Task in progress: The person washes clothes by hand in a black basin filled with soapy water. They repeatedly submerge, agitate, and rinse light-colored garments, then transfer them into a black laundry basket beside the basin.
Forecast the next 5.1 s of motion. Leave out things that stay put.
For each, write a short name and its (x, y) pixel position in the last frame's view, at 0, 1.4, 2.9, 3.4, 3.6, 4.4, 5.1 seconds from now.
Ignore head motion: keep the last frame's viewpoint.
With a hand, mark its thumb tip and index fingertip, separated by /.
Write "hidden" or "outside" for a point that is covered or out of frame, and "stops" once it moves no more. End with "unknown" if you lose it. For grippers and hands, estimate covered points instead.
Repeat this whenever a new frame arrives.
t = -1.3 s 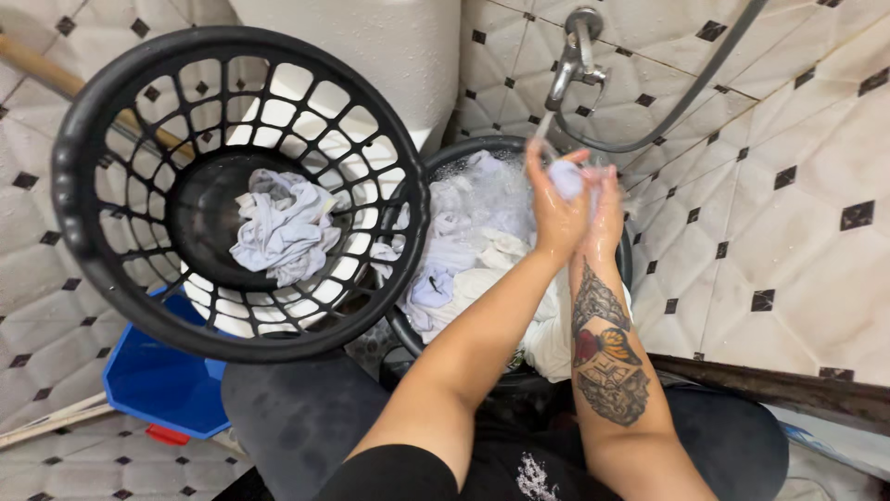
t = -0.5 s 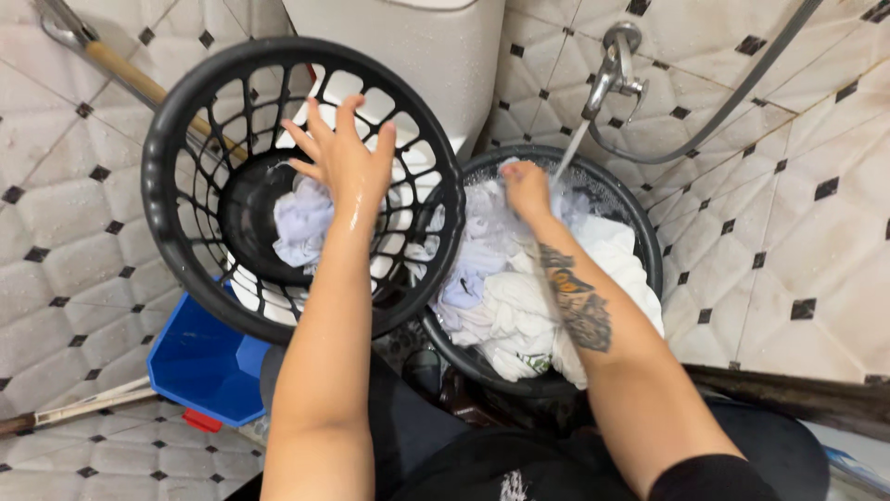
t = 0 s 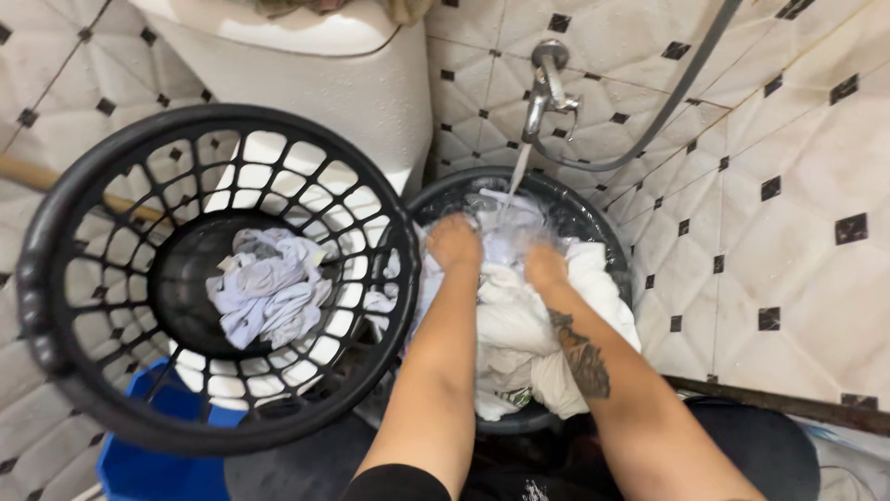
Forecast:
lavender sock with grey sole: (503, 244) (495, 256) (502, 257) (557, 206) (503, 255) (507, 242) (596, 202)
left hand: (477, 232)/(458, 220) (477, 244)/(463, 229) (488, 260)/(494, 249) (497, 211)/(514, 209) (522, 211)/(541, 213) (491, 249)/(489, 232) (569, 233)/(556, 194)
right hand: (525, 248)/(524, 240) (493, 274)/(501, 250) (504, 265)/(505, 235) (609, 151)/(615, 157) (529, 208)/(531, 212) (510, 258)/(518, 245) (631, 183)/(631, 165)

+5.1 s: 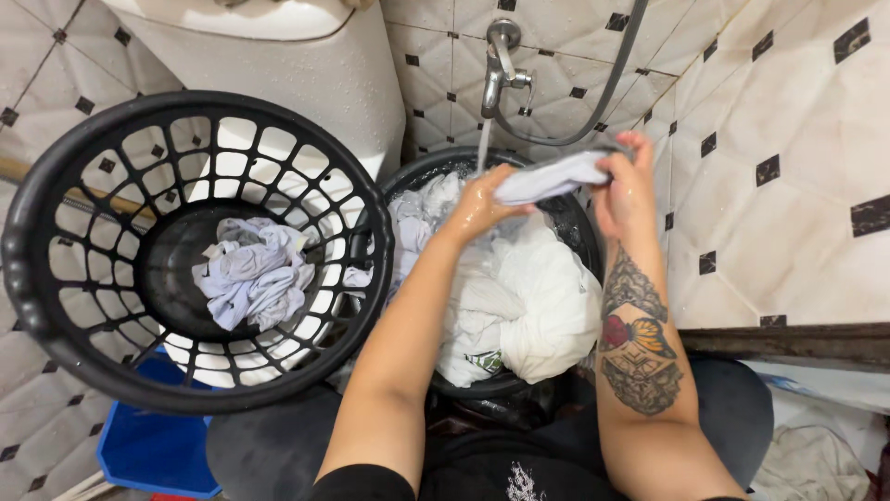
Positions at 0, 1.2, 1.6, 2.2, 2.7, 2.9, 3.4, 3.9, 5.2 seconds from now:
lavender sock with grey sole: (553, 178) (268, 247) stops
white sock with grey patches: hidden hidden (477, 222) (487, 136) (483, 214) (479, 220) (510, 178) (498, 210) (485, 227)
left hand: (533, 211)/(520, 175) (376, 179)/(369, 167) (462, 224)/(446, 219) (497, 141)/(469, 127) (481, 231)/(467, 217) (461, 231)/(465, 221) (492, 153)/(497, 157) (490, 237)/(491, 227) (481, 247)/(472, 230)
right hand: (585, 159)/(586, 142) (480, 223)/(478, 204) (504, 235)/(514, 221) (507, 163)/(520, 156) (500, 231)/(506, 222) (519, 231)/(519, 212) (526, 178)/(522, 163) (508, 239)/(513, 223) (496, 233)/(496, 219)

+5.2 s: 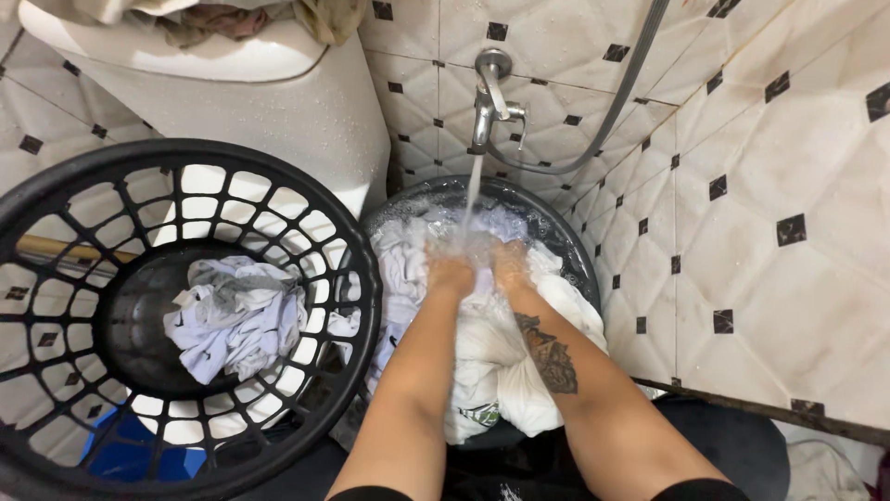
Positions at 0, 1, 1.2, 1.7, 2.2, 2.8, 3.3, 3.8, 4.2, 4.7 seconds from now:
white sock with grey patches: (480, 255) (516, 246) (484, 248) (253, 324) stops
lavender sock with grey sole: hidden hidden hidden (442, 254) (481, 269) (512, 232) (503, 251) (491, 280) (527, 230) (531, 261)
left hand: (476, 273)/(466, 255) (520, 219)/(519, 218) (490, 217)/(489, 218) (362, 227)/(347, 213) (474, 263)/(463, 249) (491, 222)/(501, 225) (497, 225)/(506, 234) (480, 276)/(478, 260) (520, 223)/(525, 213) (402, 234)/(398, 227)
right hand: (491, 257)/(491, 242) (542, 230)/(520, 234) (501, 232)/(484, 240) (441, 253)/(445, 249) (503, 279)/(506, 252) (550, 204)/(538, 210) (511, 224)/(515, 232) (499, 277)/(510, 269) (549, 200)/(519, 208) (539, 211)/(534, 227)

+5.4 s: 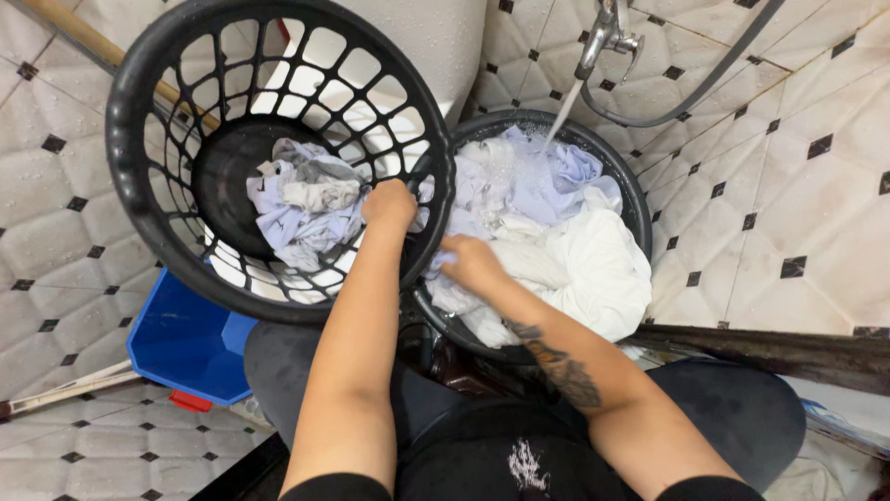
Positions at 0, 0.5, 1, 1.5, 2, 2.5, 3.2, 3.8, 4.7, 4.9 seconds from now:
lavender sock with black logo: (444, 257) (541, 204) (546, 197) (542, 188) (541, 192) (535, 213) (616, 153) (287, 241) stops
thin off-white garment: hidden hidden hidden hidden hidden hidden hidden (468, 181) (577, 130) (626, 112)
left hand: (406, 193)/(398, 193) (534, 190)/(527, 175) (543, 192)/(544, 178) (531, 199)/(523, 185) (551, 170)/(558, 187) (535, 212)/(525, 191) (532, 187)/(524, 175) (505, 184)/(493, 166) (562, 144)/(553, 122) (555, 134)/(548, 123)
right hand: (446, 264)/(443, 241) (538, 207)/(543, 201) (539, 198)/(541, 196) (544, 204)/(549, 198) (556, 167)/(556, 197) (541, 213)/(543, 217) (617, 126)/(604, 132) (470, 130)/(463, 116) (615, 115)/(622, 112) (719, 64)/(735, 61)

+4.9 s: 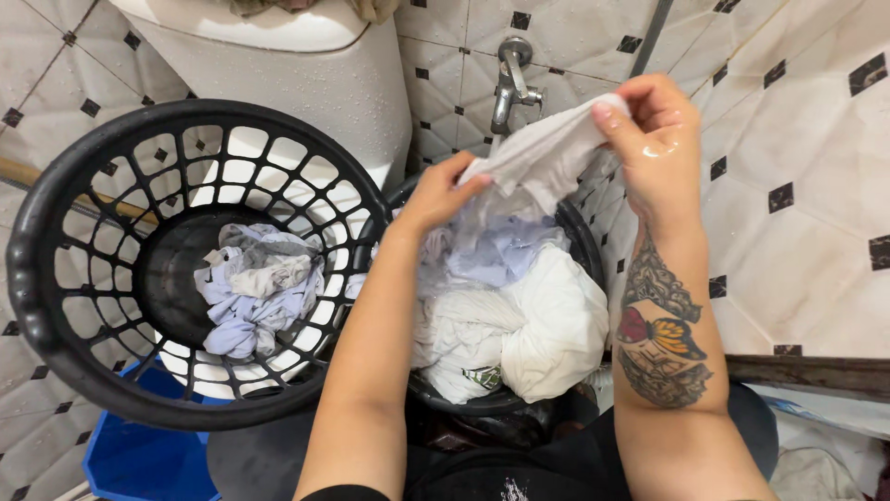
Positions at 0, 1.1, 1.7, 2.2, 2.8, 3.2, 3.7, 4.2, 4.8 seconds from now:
thin off-white garment: (542, 156) (515, 188) (482, 244) (495, 221) (494, 232) (487, 256) (609, 203) (503, 241) (519, 228)
left hand: (486, 181)/(480, 171) (519, 190)/(505, 172) (485, 244)/(481, 231) (497, 214)/(492, 209) (484, 206)/(479, 207) (488, 259)/(480, 255) (508, 234)/(510, 214) (468, 200)/(510, 193) (545, 200)/(536, 193)
right hand: (607, 110)/(621, 105) (524, 183)/(528, 175) (483, 255)/(480, 233) (496, 215)/(499, 209) (522, 230)/(518, 216) (489, 256)/(487, 245) (694, 172)/(701, 159) (538, 190)/(509, 200) (496, 244)/(501, 229)

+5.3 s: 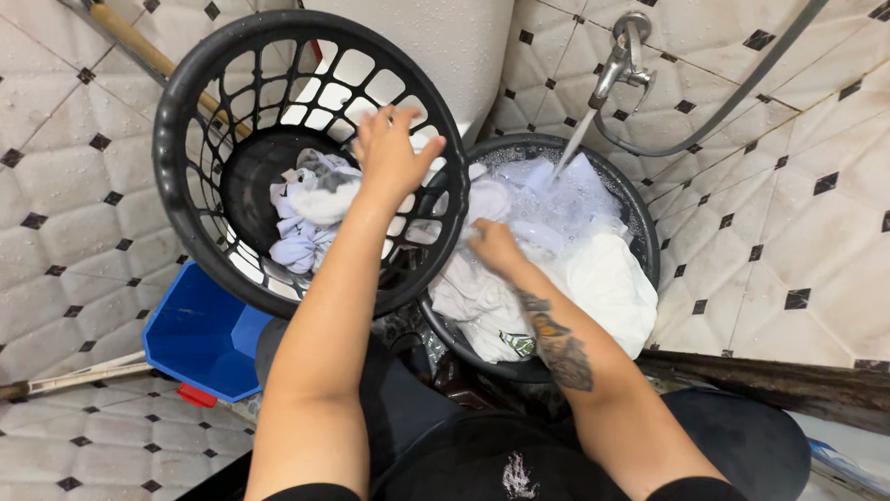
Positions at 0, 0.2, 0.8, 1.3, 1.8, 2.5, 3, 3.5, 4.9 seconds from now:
pale lavender-white underwear: (476, 234) (525, 223) (535, 248) (593, 155) (538, 219) (537, 225) (592, 165) (528, 256) (597, 217)
left hand: (440, 146)/(417, 113) (485, 179)/(484, 161) (529, 242)/(513, 226) (539, 101)/(544, 113) (545, 192)/(529, 185) (510, 171)/(499, 169) (532, 111)/(504, 111) (526, 250)/(523, 245) (625, 196)/(644, 170)
right hand: (472, 240)/(473, 227) (560, 202)/(558, 195) (551, 240)/(559, 221) (669, 161)/(673, 151) (560, 184)/(570, 183) (595, 201)/(603, 191) (679, 163)/(695, 135) (533, 251)/(538, 236) (574, 237)/(567, 214)

